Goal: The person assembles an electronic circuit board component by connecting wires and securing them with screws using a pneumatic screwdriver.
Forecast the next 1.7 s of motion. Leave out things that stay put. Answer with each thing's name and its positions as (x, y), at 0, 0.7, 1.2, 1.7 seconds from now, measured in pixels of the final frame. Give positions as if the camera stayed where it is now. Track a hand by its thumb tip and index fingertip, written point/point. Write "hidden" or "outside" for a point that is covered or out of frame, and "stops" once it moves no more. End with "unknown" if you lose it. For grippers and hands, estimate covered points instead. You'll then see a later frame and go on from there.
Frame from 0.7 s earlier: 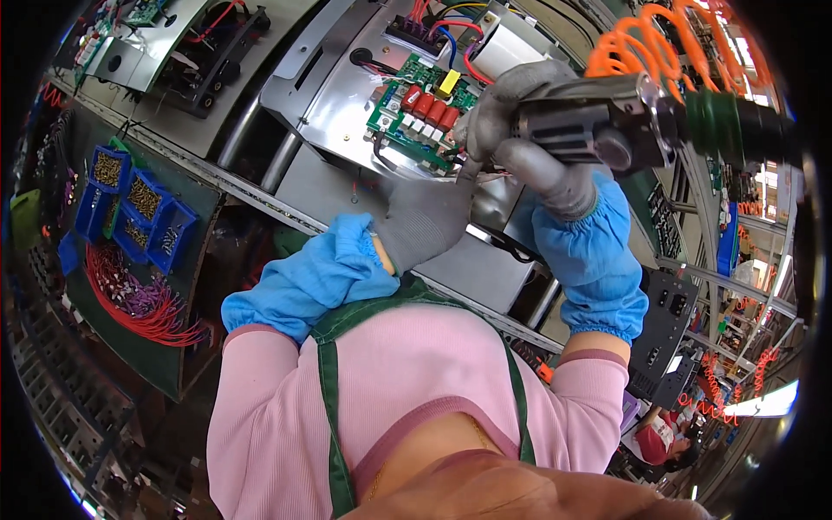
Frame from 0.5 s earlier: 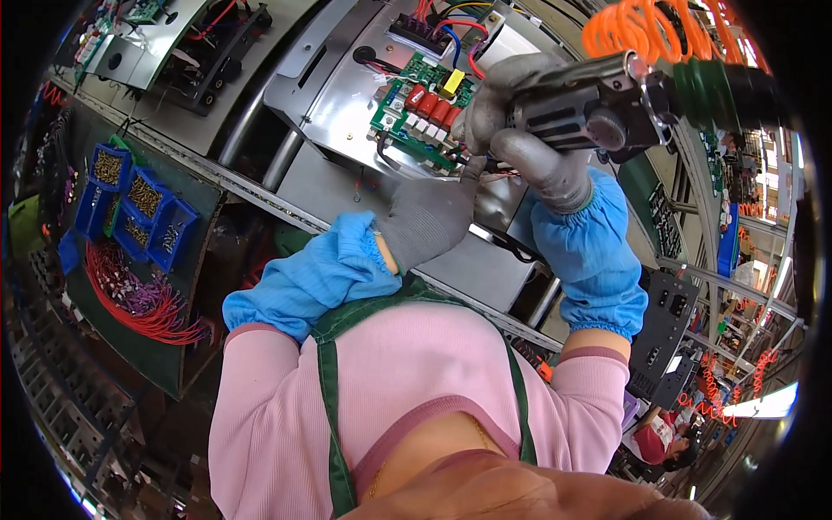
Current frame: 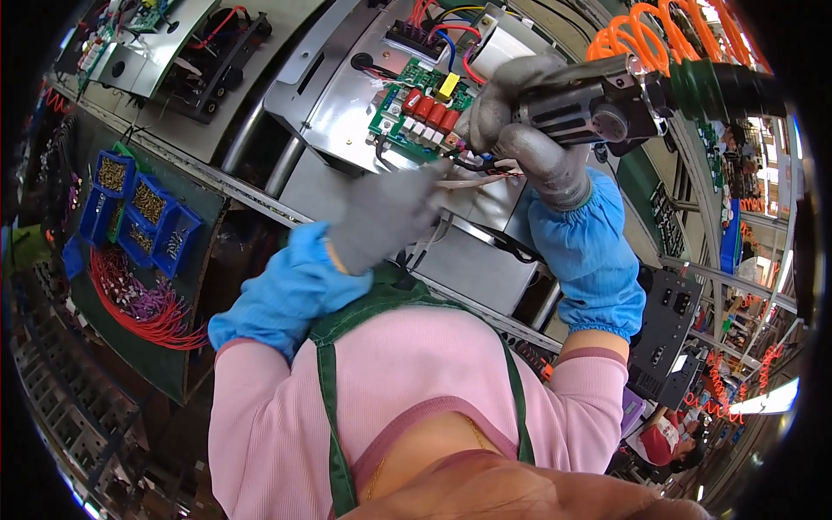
black and silver pneumatic screwdriver: (585, 105) (583, 92) (596, 108) (609, 117)
left hand: (434, 195)/(441, 168) (405, 185)/(403, 164) (297, 185)/(315, 174) (131, 228)/(127, 216)
right hand: (498, 129)/(492, 70) (516, 110)/(503, 43) (548, 117)/(536, 59) (566, 116)/(559, 56)

